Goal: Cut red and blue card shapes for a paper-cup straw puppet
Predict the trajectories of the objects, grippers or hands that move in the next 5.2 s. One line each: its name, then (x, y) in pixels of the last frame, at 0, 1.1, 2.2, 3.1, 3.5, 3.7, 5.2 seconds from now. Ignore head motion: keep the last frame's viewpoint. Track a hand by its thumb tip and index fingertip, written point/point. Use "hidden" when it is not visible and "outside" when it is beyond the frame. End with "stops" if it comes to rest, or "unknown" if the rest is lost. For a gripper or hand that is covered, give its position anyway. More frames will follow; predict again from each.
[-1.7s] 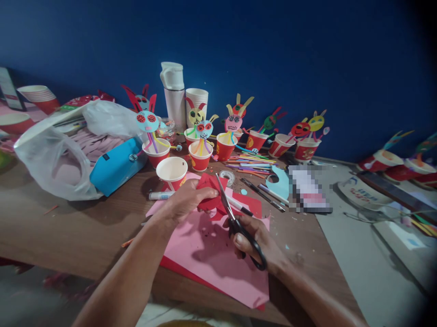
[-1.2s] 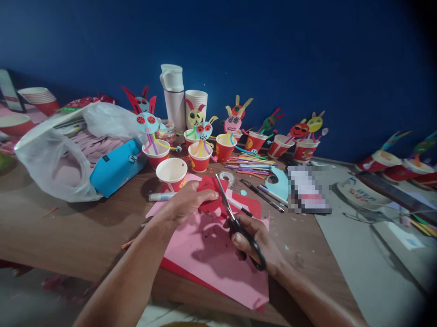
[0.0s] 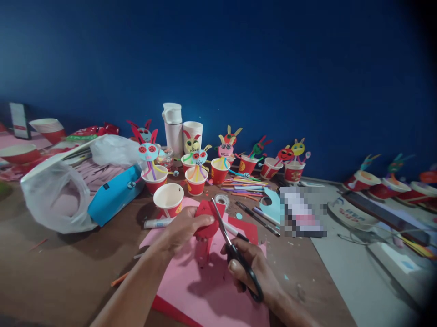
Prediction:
right hand: (227, 262)/(226, 259) (226, 266)/(224, 260) (225, 266)/(225, 256) (226, 271)/(224, 261) (227, 268)/(223, 260) (226, 269)/(223, 260) (223, 272)/(221, 261)

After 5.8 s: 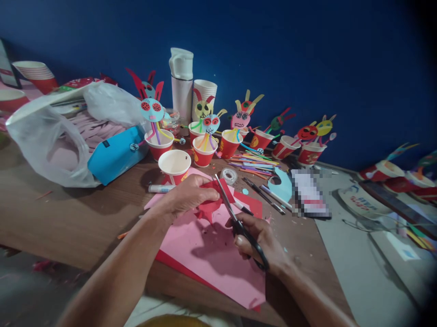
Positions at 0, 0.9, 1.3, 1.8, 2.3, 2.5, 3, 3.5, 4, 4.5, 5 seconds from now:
round red card cutout: (211, 194) (219, 189) (216, 191) (215, 192) (215, 192) (215, 193) (215, 196) (214, 195) (213, 194) stops
left hand: (219, 196)/(221, 196) (230, 185)/(229, 187) (226, 188)/(227, 188) (226, 189)/(227, 190) (225, 189)/(225, 189) (225, 190)/(226, 191) (226, 192)/(227, 193) (225, 192)/(225, 195) (222, 190)/(224, 195) (222, 192)/(224, 195) (221, 192)/(220, 194)
right hand: (230, 242)/(228, 230) (235, 231)/(232, 223) (234, 236)/(230, 226) (237, 238)/(231, 228) (235, 237)/(230, 228) (237, 238)/(230, 227) (237, 240)/(231, 229) (233, 238)/(231, 228) (233, 238)/(230, 228) (233, 241)/(229, 229) (233, 242)/(229, 229)

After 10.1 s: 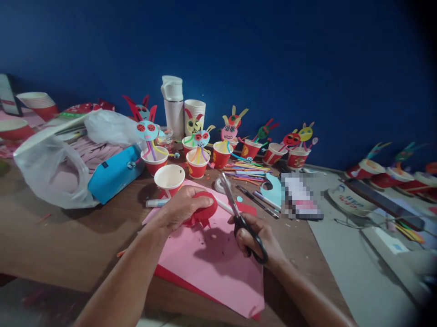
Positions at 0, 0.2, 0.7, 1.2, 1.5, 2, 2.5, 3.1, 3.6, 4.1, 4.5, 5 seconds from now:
black-handled scissors: (240, 221) (246, 213) (251, 206) (246, 210) (242, 216) (250, 208) (253, 247) (247, 249) stops
round red card cutout: (205, 205) (209, 200) (212, 190) (210, 183) (208, 183) (206, 182) (201, 179) (191, 180) (185, 184) (218, 184) (221, 194) (219, 198)
red card scrap: (201, 222) (201, 222) (201, 222) (201, 222) (201, 222) (201, 222) (201, 222) (201, 222) (198, 218) (238, 207) (244, 208) (244, 208)
left hand: (214, 201)/(213, 207) (215, 195)/(217, 199) (211, 186)/(214, 187) (206, 181)/(214, 176) (203, 180)/(212, 173) (202, 179)/(211, 173) (198, 177)/(205, 171) (191, 178)/(189, 174) (183, 180)/(184, 179) (216, 178)/(215, 180) (219, 188)/(217, 190) (215, 197)/(216, 195)
right hand: (235, 230)/(231, 225) (244, 218)/(238, 215) (247, 211)/(244, 213) (240, 217)/(238, 206) (236, 224)/(237, 207) (255, 221)/(250, 202) (273, 260)/(259, 243) (222, 213)/(220, 205) (206, 209)/(202, 208) (242, 200)/(240, 201) (248, 203)/(245, 202) (250, 204)/(249, 203)

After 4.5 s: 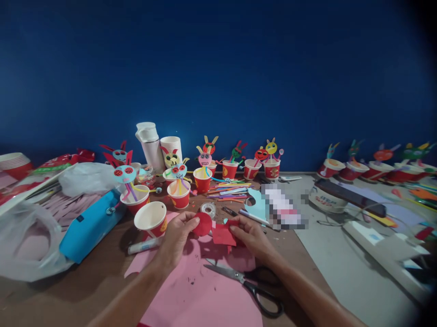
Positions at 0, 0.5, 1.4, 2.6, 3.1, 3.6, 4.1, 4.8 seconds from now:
round red card cutout: (202, 224) (202, 229) (209, 246) (212, 240) (210, 255) stops
red card scrap: (225, 234) (226, 234) (227, 233) hidden (229, 224) (201, 225) (194, 221) (218, 217)
left hand: (199, 218)/(199, 221) (197, 229)/(198, 227) (205, 242)/(214, 240) (196, 242)/(205, 234) (204, 235)/(212, 230) (198, 228)/(198, 227) (188, 221)/(187, 216) (176, 217)/(178, 212)

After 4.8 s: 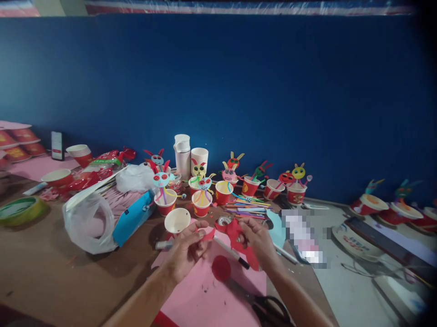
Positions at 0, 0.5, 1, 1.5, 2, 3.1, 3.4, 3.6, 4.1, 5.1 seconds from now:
red card scrap: (237, 236) (224, 251) (221, 268) (239, 259) (207, 271) (231, 256) (229, 260) (265, 247) (268, 258) (275, 280)
small torn red card piece: (206, 237) (203, 249) (207, 253) (191, 254) (177, 267) hidden hidden (210, 274) (210, 271) (208, 265)
left hand: (204, 231)/(205, 226) (203, 244)/(207, 246) (217, 255)/(214, 263) (195, 250)/(196, 253) (182, 258)/(184, 254) unknown
right hand: (241, 221)/(239, 228) (232, 235)/(235, 245) (225, 252)/(227, 263) (240, 249)/(238, 256) (218, 261)/(218, 252) (225, 254)/(225, 266) (232, 253)/(231, 257) (259, 254)/(256, 256) (270, 265)/(266, 261) (286, 281)/(281, 278)

